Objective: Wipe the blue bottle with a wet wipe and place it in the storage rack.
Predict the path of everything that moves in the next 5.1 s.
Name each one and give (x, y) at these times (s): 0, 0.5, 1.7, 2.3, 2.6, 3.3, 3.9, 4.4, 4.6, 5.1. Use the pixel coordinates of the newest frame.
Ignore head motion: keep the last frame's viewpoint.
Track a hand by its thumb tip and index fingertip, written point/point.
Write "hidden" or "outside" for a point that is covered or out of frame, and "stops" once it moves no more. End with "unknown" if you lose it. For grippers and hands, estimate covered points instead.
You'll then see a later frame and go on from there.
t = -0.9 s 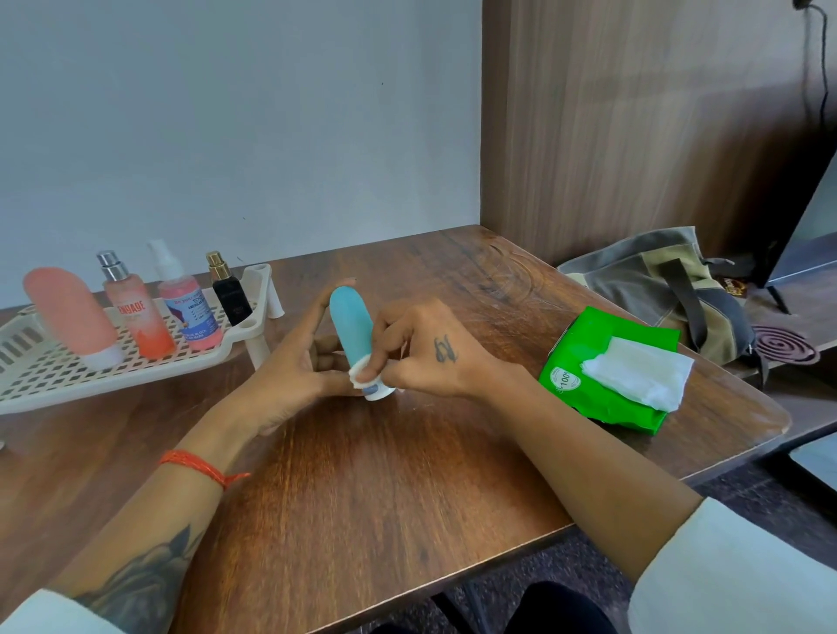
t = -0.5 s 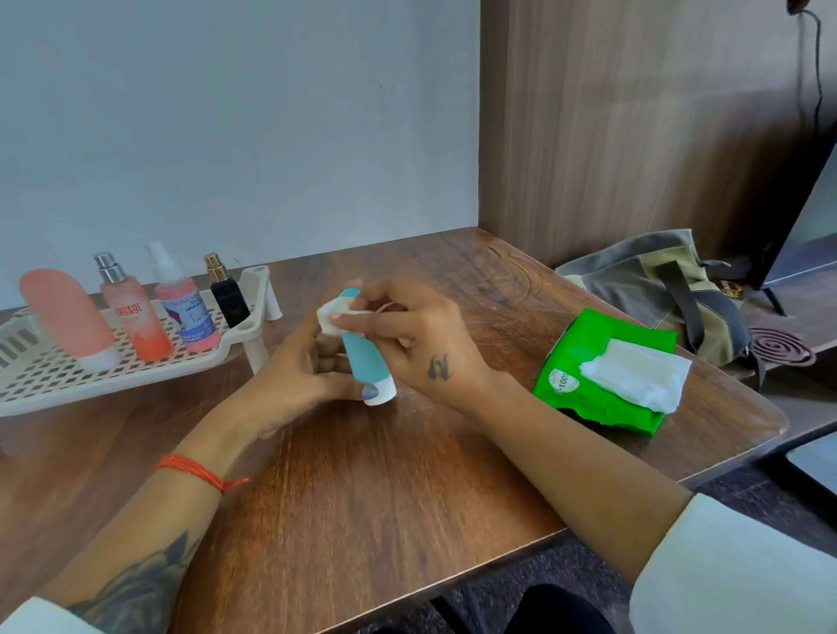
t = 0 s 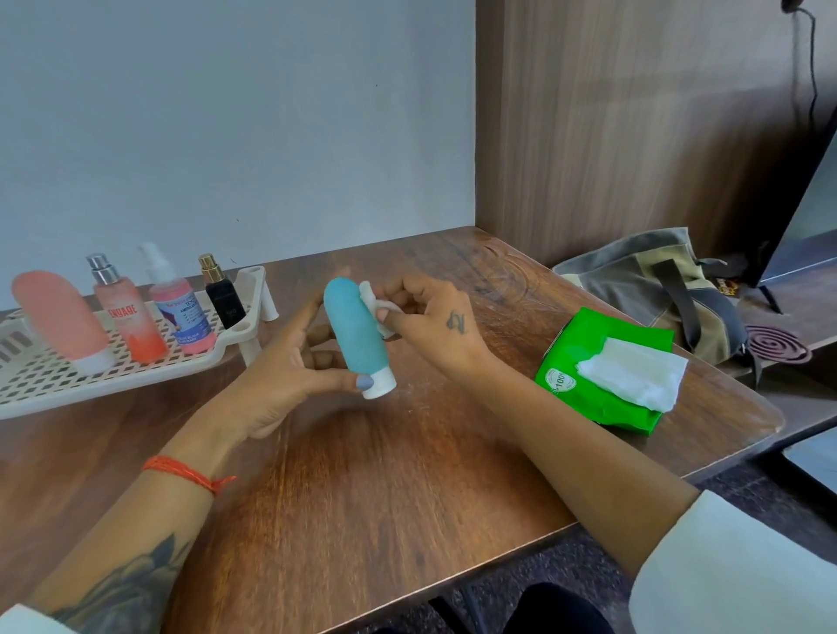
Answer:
blue squeeze bottle with white cap: (358, 336) (326, 304) (318, 293) (331, 316) (342, 329) (296, 295) (14, 270) (56, 352) (61, 362) (46, 359)
small crumpled white wet wipe: (377, 307) (362, 331) (375, 333) (394, 353) stops
left hand: (378, 390)/(355, 275) (358, 337)/(306, 264) (359, 338)/(282, 237) (370, 348)/(300, 246) (367, 350)/(314, 256) (277, 300)/(212, 226) outside outside outside outside
right hand: (380, 305)/(377, 305) (382, 309)/(364, 315) (379, 326)/(364, 331) (374, 342)/(385, 348) (310, 283)/(335, 265) (250, 237)/(254, 229) outside outside outside outside

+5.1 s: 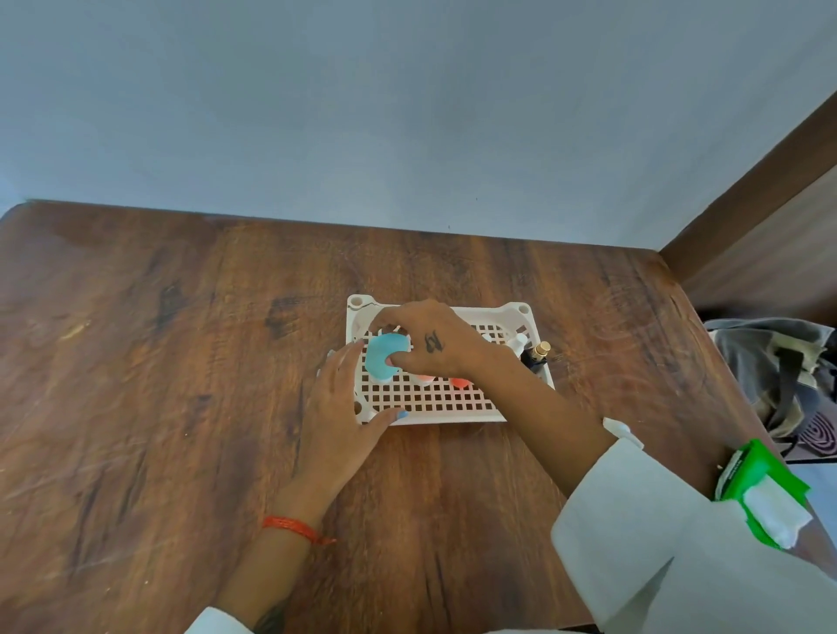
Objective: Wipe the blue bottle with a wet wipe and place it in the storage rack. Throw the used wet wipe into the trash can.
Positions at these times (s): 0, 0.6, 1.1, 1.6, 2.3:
blue squeeze bottle with white cap: (383, 357) (365, 355) stops
small crumpled white wet wipe: (623, 431) (623, 431) (623, 431) (624, 433) (786, 503)
left hand: (404, 406)/(360, 340) (526, 386)/(478, 295) (663, 448)/(660, 384) (620, 456)/(624, 420) (773, 501)/(785, 495)
right hand: (387, 356)/(373, 329) (514, 335)/(510, 303) (661, 418)/(656, 388) (636, 443)/(630, 434) (789, 504)/(793, 501)

